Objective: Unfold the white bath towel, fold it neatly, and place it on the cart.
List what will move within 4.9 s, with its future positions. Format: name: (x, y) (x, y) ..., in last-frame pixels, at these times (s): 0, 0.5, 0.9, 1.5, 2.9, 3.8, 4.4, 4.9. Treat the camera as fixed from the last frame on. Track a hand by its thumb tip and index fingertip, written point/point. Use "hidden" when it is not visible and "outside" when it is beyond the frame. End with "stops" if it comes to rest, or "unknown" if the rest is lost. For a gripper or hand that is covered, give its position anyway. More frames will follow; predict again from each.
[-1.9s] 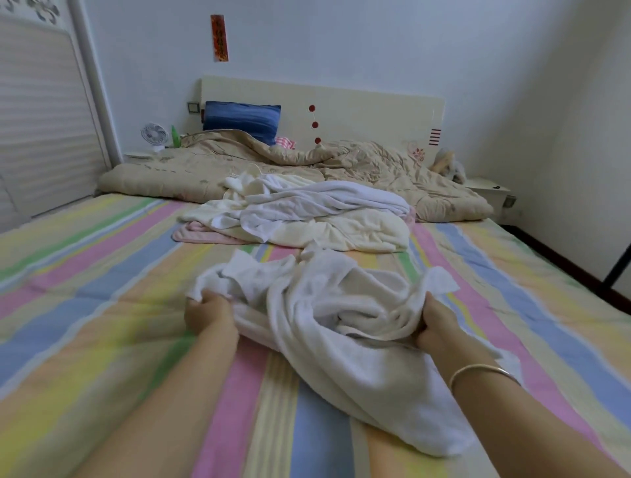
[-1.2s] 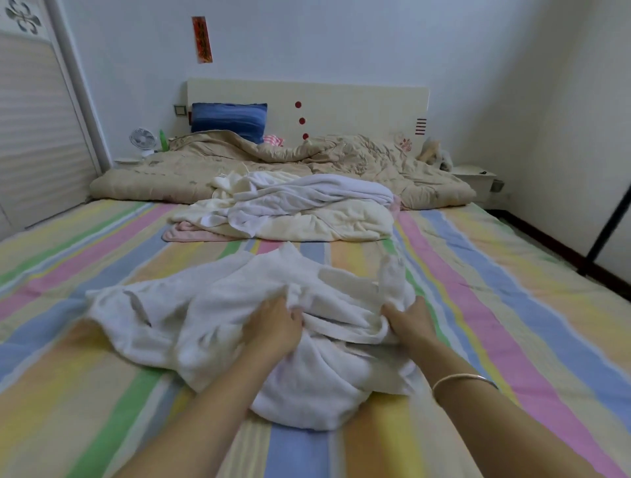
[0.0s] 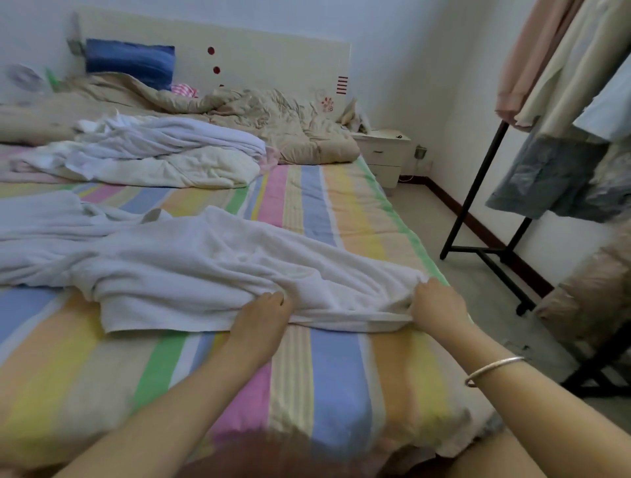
white bath towel: (182, 268) (189, 268) (189, 280) (201, 288) (269, 229) (249, 263) (225, 264) (227, 266)
left hand: (270, 342)/(278, 325) (273, 331)/(272, 327) (272, 384)/(262, 389) (222, 228)/(227, 222) (337, 196)/(328, 181) (334, 284)/(332, 270) (285, 369)/(278, 364) (265, 380)/(256, 375)
right hand: (424, 297)/(420, 291) (457, 330)/(454, 331) (458, 377)/(492, 384) (325, 229)/(324, 236) (381, 195)/(384, 196) (392, 280)/(398, 262) (444, 347)/(460, 360) (486, 357)/(488, 372)

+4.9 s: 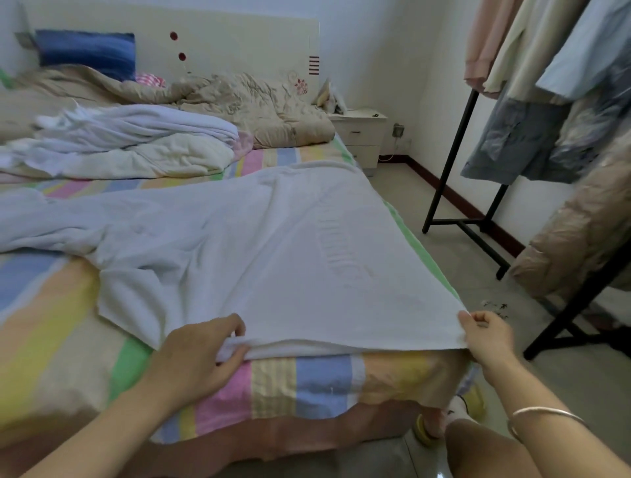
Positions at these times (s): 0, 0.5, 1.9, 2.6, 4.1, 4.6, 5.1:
white bath towel: (202, 246) (202, 259) (179, 233) (68, 230) (127, 209) (18, 195) outside
left hand: (246, 348)/(237, 344) (195, 383)/(220, 348) (31, 280)/(42, 269) outside outside outside outside
right hand: (460, 311)/(463, 325) (455, 328)/(463, 308) (77, 273)/(74, 258) outside (17, 221)/(13, 214) outside outside

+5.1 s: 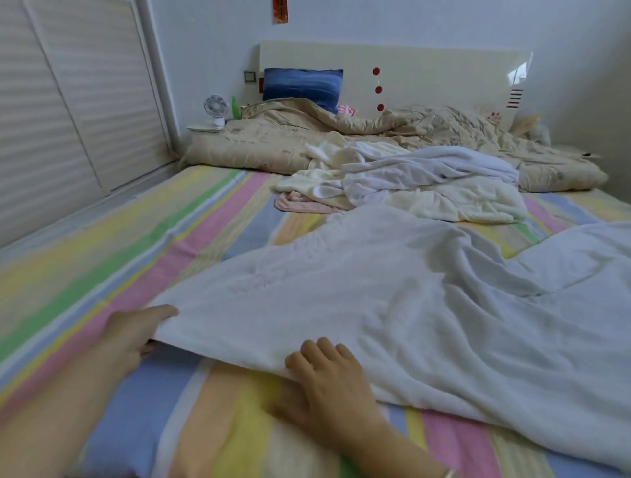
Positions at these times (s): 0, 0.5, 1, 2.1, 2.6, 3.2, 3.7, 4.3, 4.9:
white bath towel: (468, 315) (461, 374) (461, 395) (311, 309) (314, 318) (255, 303) (317, 318) (338, 280) (309, 222)
left hand: (176, 313)/(165, 316) (92, 351)/(54, 361) (105, 361)/(59, 377) (62, 373)/(21, 380) (72, 345)/(17, 365) (41, 356)/(5, 382) (101, 318)/(103, 298) (242, 235)/(236, 222) (208, 198)/(204, 200)
right hand: (275, 402)/(296, 378) (290, 427)/(265, 402) outside (181, 278)/(180, 278) (223, 275)/(225, 273) (154, 270)/(154, 262) (203, 277)/(198, 254) (289, 226)/(308, 217) (277, 152)/(283, 153)

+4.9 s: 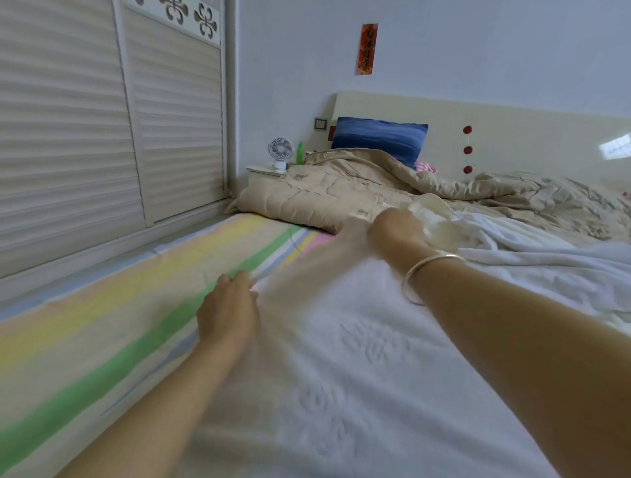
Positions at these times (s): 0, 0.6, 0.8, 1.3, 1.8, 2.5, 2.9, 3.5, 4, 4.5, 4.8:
white bath towel: (444, 379) (355, 339) (359, 339) (447, 405) outside hidden outside outside hidden hidden hidden
left hand: (253, 283)/(246, 284) (234, 294)/(233, 292) (233, 294)/(232, 292) (215, 326)/(210, 307) outside outside unknown
right hand: (377, 221)/(384, 224) (290, 275)/(301, 249) (289, 278)/(302, 268) (306, 449)/(308, 375) unknown

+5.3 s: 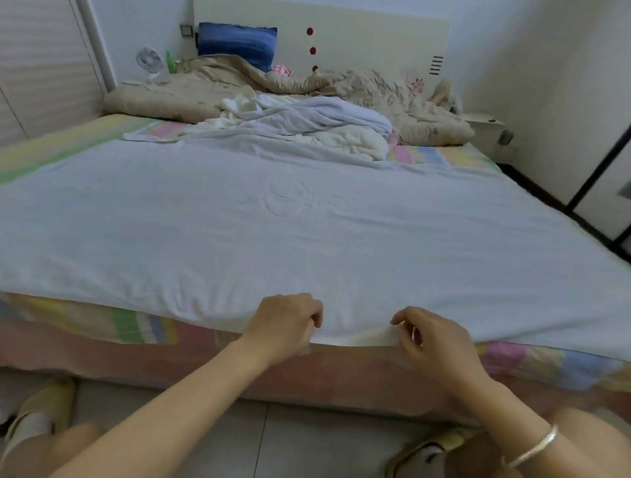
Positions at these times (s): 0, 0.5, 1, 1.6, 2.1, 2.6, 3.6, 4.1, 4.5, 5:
white bath towel: (301, 217) (329, 225) (344, 228) (338, 231) (360, 238) (306, 228) (306, 228) (306, 228) (339, 213) (346, 195)
left hand: (305, 316)/(315, 323) (451, 347)/(456, 345) (483, 343)/(467, 325) (517, 332)/(518, 334) (533, 331)/(540, 337) (514, 311)/(523, 316) (301, 181)/(298, 173) (342, 159)/(344, 155) (334, 160)/(340, 155) (338, 144)/(340, 142)
right hand: (399, 328)/(392, 325) (553, 365)/(553, 349) (561, 364)/(568, 370) outside outside (569, 304)/(602, 303) (326, 179)/(326, 174) (411, 161)/(410, 164) (403, 167)/(397, 167) (415, 150)/(416, 148)

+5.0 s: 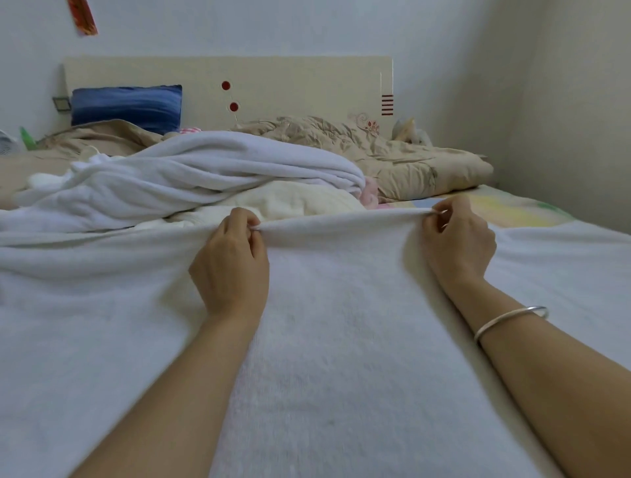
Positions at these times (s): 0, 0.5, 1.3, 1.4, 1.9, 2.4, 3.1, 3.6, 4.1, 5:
white bath towel: (296, 355) (288, 360) outside outside hidden outside outside outside outside outside
left hand: (244, 231)/(249, 225) (279, 261)/(253, 226) unknown
right hand: (442, 212)/(442, 207) (384, 251)/(401, 229) unknown

